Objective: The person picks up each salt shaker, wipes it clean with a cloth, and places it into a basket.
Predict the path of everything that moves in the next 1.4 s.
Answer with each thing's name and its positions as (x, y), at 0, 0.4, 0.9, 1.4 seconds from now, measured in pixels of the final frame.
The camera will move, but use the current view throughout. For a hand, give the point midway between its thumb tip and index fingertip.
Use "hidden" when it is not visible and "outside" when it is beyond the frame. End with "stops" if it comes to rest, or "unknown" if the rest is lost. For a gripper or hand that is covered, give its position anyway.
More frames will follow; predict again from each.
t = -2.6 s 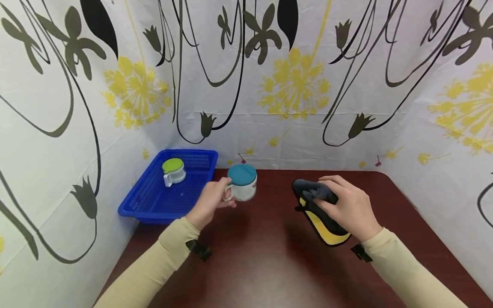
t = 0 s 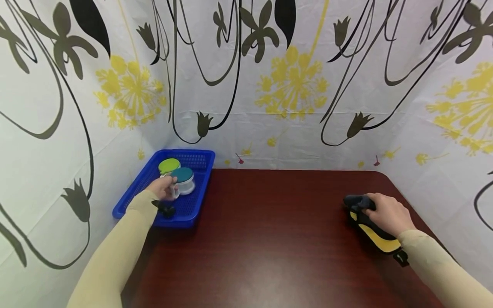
gray and yellow cloth: (368, 224) (365, 231) (362, 234) hidden
left hand: (181, 180) (181, 183) (171, 180) unknown
right hand: (367, 205) (360, 213) (359, 219) unknown

